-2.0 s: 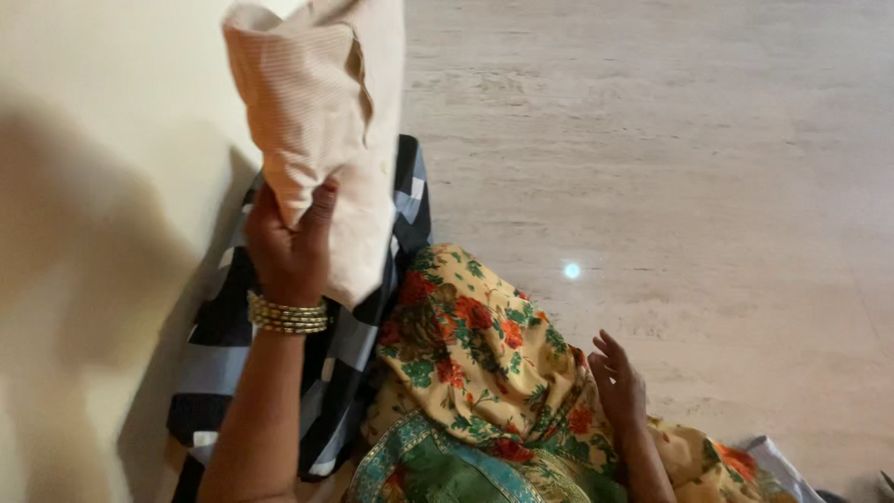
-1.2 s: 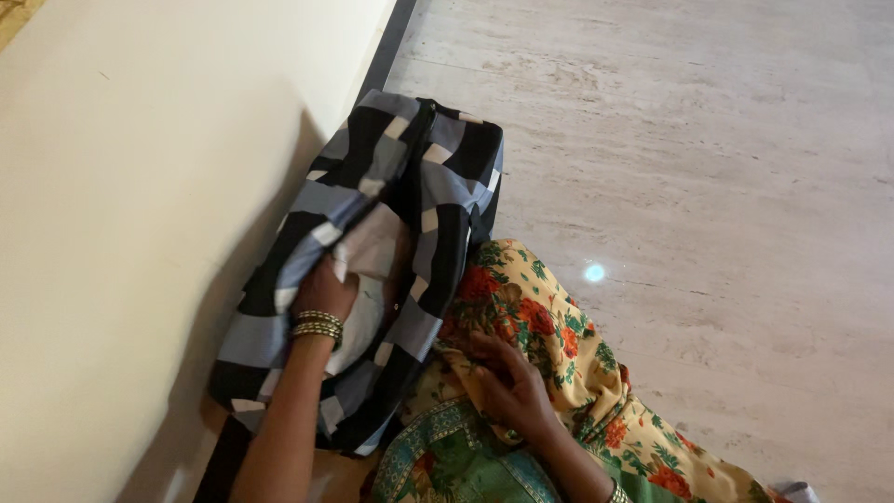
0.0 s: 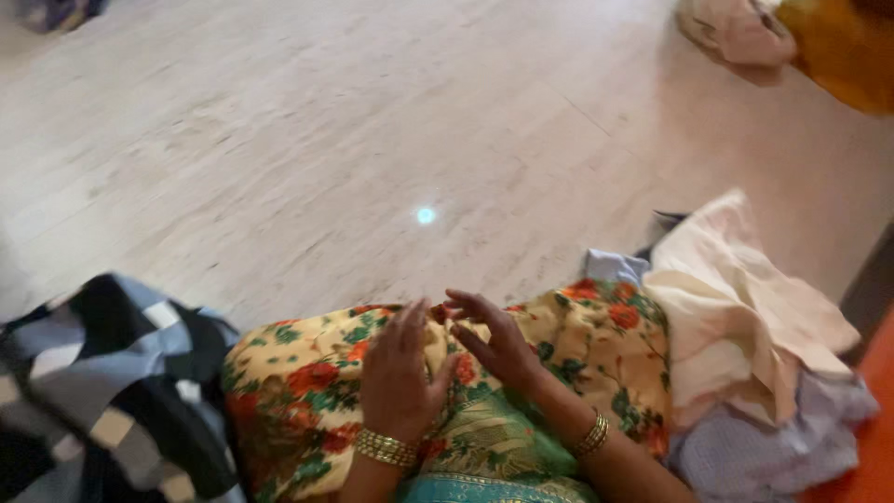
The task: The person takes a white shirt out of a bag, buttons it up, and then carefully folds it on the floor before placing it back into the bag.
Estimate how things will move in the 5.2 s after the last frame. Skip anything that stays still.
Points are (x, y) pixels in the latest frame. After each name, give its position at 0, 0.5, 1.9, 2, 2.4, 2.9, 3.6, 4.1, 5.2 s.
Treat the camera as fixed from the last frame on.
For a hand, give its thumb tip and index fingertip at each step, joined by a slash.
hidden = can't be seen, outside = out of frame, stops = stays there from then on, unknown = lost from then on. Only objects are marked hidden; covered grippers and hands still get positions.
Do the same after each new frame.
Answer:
white long-sleeved button shirt: (733, 314) (765, 289) (517, 268) (527, 219) (465, 250) (469, 290) (525, 255) (526, 269) (640, 214)
left hand: (460, 351)/(420, 296) (526, 379)/(518, 336) (507, 267)/(496, 246) (449, 240)/(436, 225) (357, 243)/(356, 235) (409, 266)/(413, 266) (468, 277)/(472, 244) (440, 272)/(439, 264) (461, 306)/(448, 303)
right hand: (452, 328)/(448, 294) (748, 298)/(762, 295) (555, 305)/(571, 274) (625, 266)/(625, 265) (718, 213)/(735, 197) (445, 373)/(436, 333) (505, 315)/(510, 245) (581, 250)/(583, 224) (828, 50)/(837, 23)

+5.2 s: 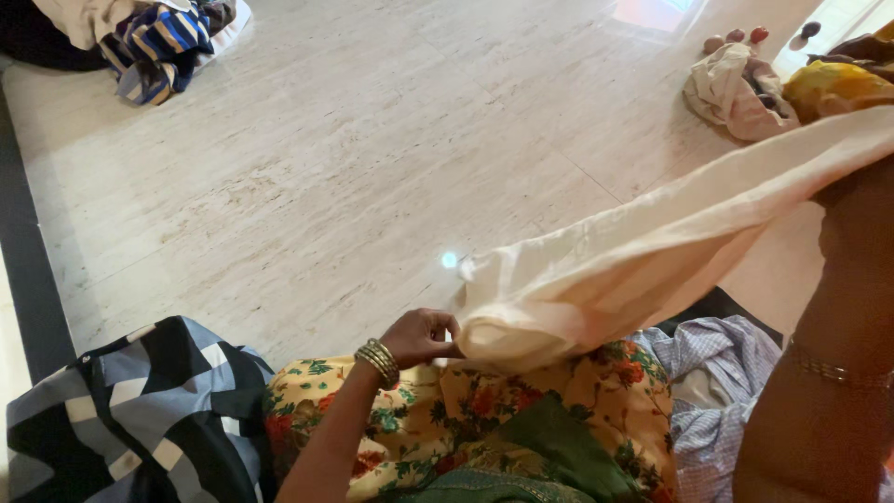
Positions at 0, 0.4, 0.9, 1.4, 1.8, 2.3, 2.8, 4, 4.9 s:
white long-sleeved button shirt: (629, 265) (586, 210) (524, 163) (499, 273) (474, 245) (456, 252) (453, 252) (447, 251) (444, 250)
left hand: (467, 343)/(454, 339) (323, 205)/(325, 203) (357, 64)/(320, 47) (479, 362)/(464, 312) (460, 338)/(449, 309) (423, 377)/(422, 379) (447, 395)/(429, 391) (461, 348)/(458, 349) (448, 342)/(445, 341)
right hand: (812, 125)/(818, 102) (790, 85)/(825, 55) (740, 25)/outside (507, 324)/(528, 293) (510, 374)/(509, 347) (479, 354)/(483, 342) (469, 361)/(468, 346) (467, 345)/(467, 343) (462, 352)/(456, 345)

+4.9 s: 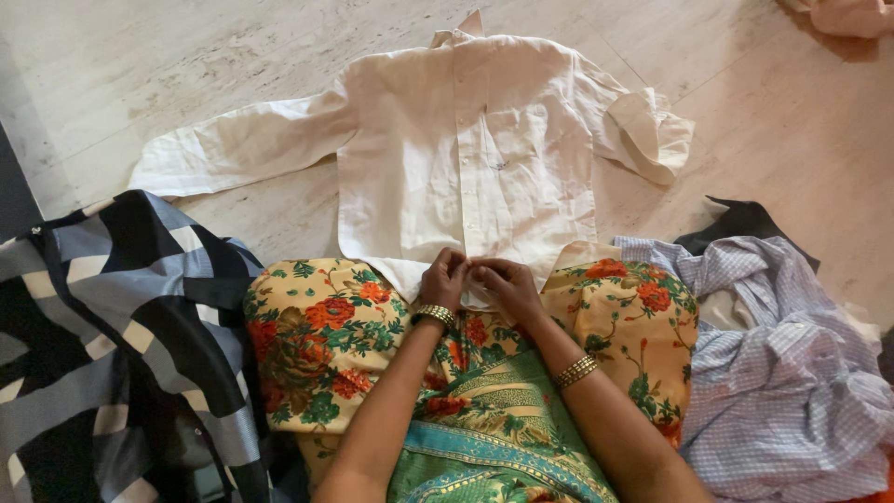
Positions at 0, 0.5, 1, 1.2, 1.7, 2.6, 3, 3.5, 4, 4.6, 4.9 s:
white long-sleeved button shirt: (468, 161) (467, 167) (460, 168) (460, 169) (464, 171) (462, 174) (463, 176) (465, 179) (466, 186) stops
right hand: (481, 272)/(474, 264) (482, 269)/(483, 270) (466, 287)/(468, 285) (464, 287)/(470, 283) (485, 265)/(483, 263) (480, 275)/(477, 265) (479, 273)/(471, 265) (476, 269)/(481, 270) (484, 262)/(486, 256) (482, 269)/(481, 264) (486, 266)/(476, 260)

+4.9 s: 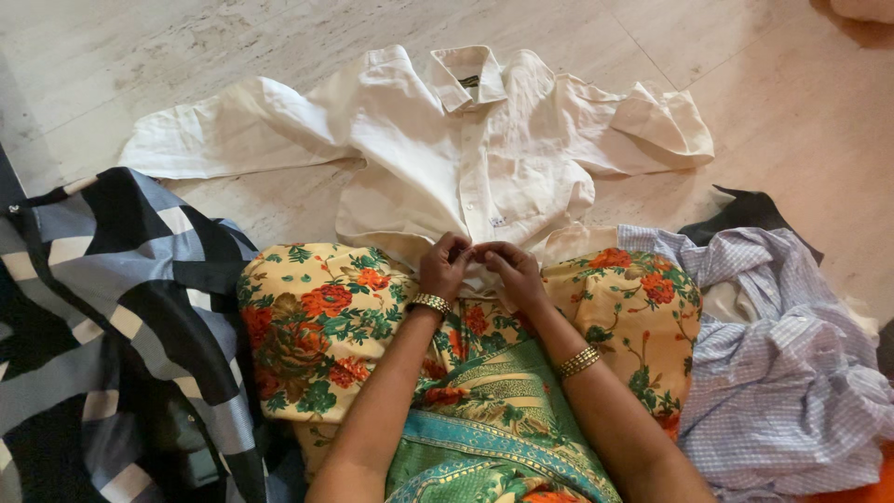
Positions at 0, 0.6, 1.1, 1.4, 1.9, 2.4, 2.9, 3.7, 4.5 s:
white long-sleeved button shirt: (469, 179) (473, 182) (469, 192) (469, 196) (470, 197) (472, 200) (468, 202) (464, 208) (464, 210)
left hand: (472, 248)/(467, 245) (489, 266)/(484, 265) (468, 248)/(462, 250) (478, 256)/(475, 256) (471, 250)/(467, 249) (487, 262)/(485, 257) (467, 240)/(469, 243) (486, 252)/(480, 254) (475, 248)/(471, 245)
right hand: (488, 256)/(478, 249) (489, 247)/(486, 249) (475, 263)/(483, 277) (484, 256)/(485, 252) (483, 260)/(477, 249) (492, 249)/(491, 254) (469, 267)/(490, 275) (488, 253)/(488, 247) (489, 257)/(482, 249)

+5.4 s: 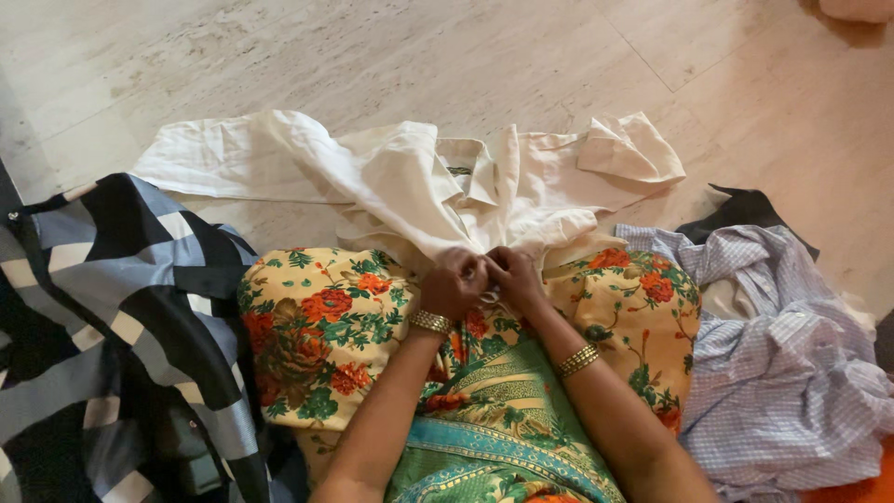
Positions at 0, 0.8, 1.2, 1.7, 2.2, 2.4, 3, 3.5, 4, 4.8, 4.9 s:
white long-sleeved button shirt: (458, 217) (452, 218) (454, 219) (454, 222) (470, 225) (464, 224) (462, 226) (488, 252) (509, 82) (482, 128) (486, 131)
left hand: (478, 261)/(474, 258) (473, 259)/(466, 258) (476, 262)/(467, 259) (463, 257)/(461, 249) (454, 237)/(451, 228) (421, 184)/(418, 175) (401, 165)/(397, 175) (366, 285)/(377, 287) (438, 22)/outside (410, 251)/(410, 230) (408, 249)/(407, 229)
right hand: (485, 261)/(484, 265) (486, 257)/(487, 251) (482, 263)/(484, 259) (483, 268)/(473, 254) (518, 236)/(515, 221) (511, 202)/(516, 181) (523, 194)/(521, 205) (677, 284)/(669, 252) outside (577, 233)/(625, 205) (580, 237)/(638, 211)

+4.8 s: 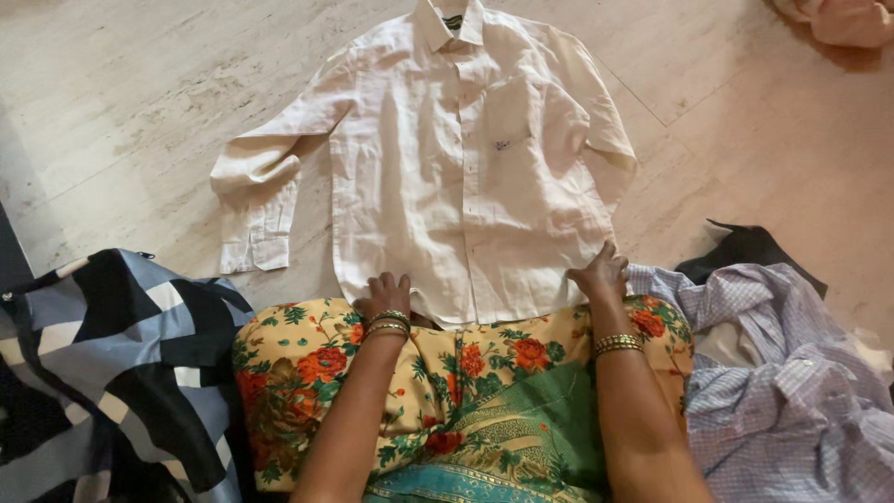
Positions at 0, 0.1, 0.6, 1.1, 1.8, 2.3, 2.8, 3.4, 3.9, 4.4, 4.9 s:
white long-sleeved button shirt: (468, 175) (473, 177) (470, 174) (467, 221) (461, 233) stops
left hand: (401, 300)/(401, 278) (400, 297)/(399, 277) (388, 279)/(395, 276) (307, 331)/(328, 334) (484, 286)/(474, 289) (467, 311)/(464, 308) (456, 310)/(457, 306) (472, 307)/(469, 307) (477, 309)/(476, 308) stops
right hand: (569, 274)/(617, 244) (572, 278)/(630, 249) (582, 254)/(598, 245) (702, 267)/(731, 218) (475, 323)/(493, 316) (476, 339)/(494, 326) (471, 336)/(491, 322) (471, 313)/(488, 313) stops

